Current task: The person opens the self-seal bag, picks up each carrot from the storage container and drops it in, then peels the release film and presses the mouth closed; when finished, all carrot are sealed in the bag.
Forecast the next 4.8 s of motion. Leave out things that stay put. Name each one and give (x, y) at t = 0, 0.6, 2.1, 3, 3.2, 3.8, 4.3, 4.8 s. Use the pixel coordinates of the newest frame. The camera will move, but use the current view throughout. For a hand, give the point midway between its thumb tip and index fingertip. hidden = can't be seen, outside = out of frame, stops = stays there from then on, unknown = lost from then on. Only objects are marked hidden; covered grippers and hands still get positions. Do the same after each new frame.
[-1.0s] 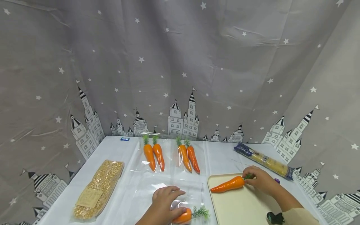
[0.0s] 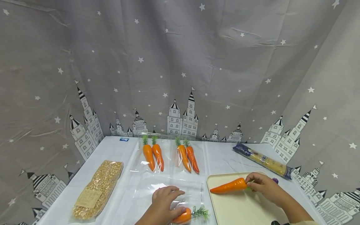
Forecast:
orange toy carrot: (232, 186) (234, 190) (235, 194) (231, 193) (228, 193) (219, 196) (209, 197) (200, 197)
right hand: (239, 182) (241, 184) (240, 187) (236, 187) (234, 187) (224, 190) (214, 191) (206, 190)

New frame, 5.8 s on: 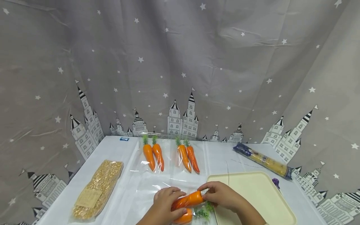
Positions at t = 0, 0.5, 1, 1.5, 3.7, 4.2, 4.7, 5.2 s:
orange toy carrot: (189, 201) (185, 202) (184, 202) (184, 202) (178, 197) (185, 195) (191, 185) (193, 189)
orange toy carrot: (184, 216) (184, 216) (184, 216) (184, 218) (180, 209) (196, 203) (204, 190) (206, 192)
clear self-seal bag: (172, 200) (173, 200) (173, 200) (175, 201) (182, 201) (190, 194) (197, 179) (198, 179)
left hand: (181, 203) (181, 203) (182, 203) (182, 201) (176, 180) (172, 167) (168, 163) (167, 163)
right hand: (193, 194) (188, 198) stops

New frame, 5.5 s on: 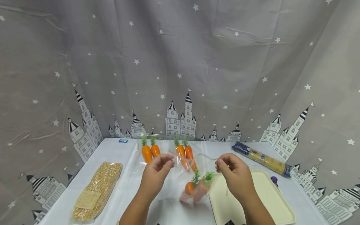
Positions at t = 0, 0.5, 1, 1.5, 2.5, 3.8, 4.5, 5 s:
orange toy carrot: (188, 190) (198, 193) (204, 185) (203, 184) (195, 190) (185, 193) stops
orange toy carrot: (201, 191) (203, 198) (208, 200) (208, 196) (207, 190) (197, 194) (191, 204) (193, 204)
clear self-seal bag: (195, 179) (204, 187) (208, 190) (209, 186) (200, 179) (189, 181) (186, 195) (186, 196)
left hand: (167, 159) (171, 165) (206, 208) (211, 204) (167, 167) (172, 156) (175, 158) (176, 158)
right hand: (211, 160) (212, 157) (212, 156) (211, 157) (220, 155) (194, 160) (173, 160) (174, 160)

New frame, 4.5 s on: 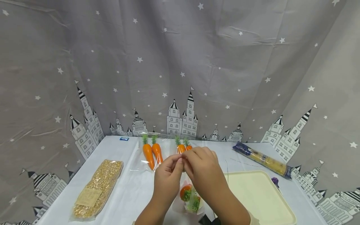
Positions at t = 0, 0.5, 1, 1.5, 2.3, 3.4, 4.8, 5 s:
orange toy carrot: (186, 193) (186, 194) (184, 194) (185, 194) (189, 194) (181, 189) (182, 184) (183, 183)
orange toy carrot: (194, 204) (195, 204) (193, 204) (194, 205) (198, 207) (194, 193) (195, 185) (196, 182)
clear self-seal bag: (188, 194) (188, 195) (189, 194) (191, 194) (193, 194) (189, 178) (188, 171) (188, 171)
thin release film strip: hidden hidden hidden hidden hidden (207, 153) (221, 153) (224, 154)
left hand: (178, 157) (179, 157) (181, 159) (182, 160) (185, 160) (168, 152) (158, 148) (156, 148)
right hand: (176, 159) (177, 158) (179, 160) (181, 159) (190, 156) (220, 150) (248, 149) (252, 150)

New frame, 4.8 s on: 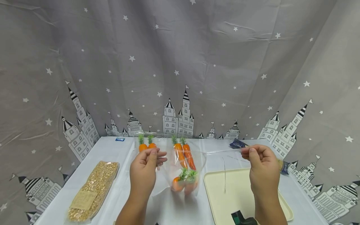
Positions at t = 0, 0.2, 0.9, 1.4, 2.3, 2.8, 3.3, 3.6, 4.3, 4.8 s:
orange toy carrot: (178, 184) (179, 183) (178, 181) (176, 181) (164, 181) stops
orange toy carrot: (191, 185) (191, 183) (191, 181) (189, 181) (174, 192) stops
clear self-seal bag: (183, 171) (184, 171) (182, 171) (179, 170) (165, 185) stops
thin release film strip: (217, 152) (219, 153) (229, 155) (242, 161) (255, 180) (257, 180) hidden hidden hidden (270, 200)
right hand: (243, 148) (248, 148) (263, 150) (271, 150) (253, 153) (253, 149) (259, 148) (260, 141) (218, 158) (170, 194)

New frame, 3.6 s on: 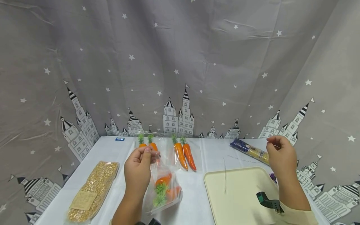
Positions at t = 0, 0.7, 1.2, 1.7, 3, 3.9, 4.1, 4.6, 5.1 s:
orange toy carrot: (163, 181) (163, 181) (163, 181) (162, 181) (168, 183) (182, 192) (182, 191) (184, 190) (182, 193)
orange toy carrot: (173, 192) (173, 191) (173, 194) (168, 196) (180, 184) (195, 191) (195, 190) (197, 189) (195, 192)
clear self-seal bag: (164, 184) (164, 184) (164, 185) (161, 186) (173, 176) (184, 182) stops
left hand: (145, 147) (146, 146) (147, 147) (146, 147) (147, 147) (150, 154) (149, 154) (148, 154) (152, 156)
right hand: (262, 140) (218, 158) (170, 194) (159, 208) (183, 182) (199, 170) (200, 166) (202, 169) (197, 170)

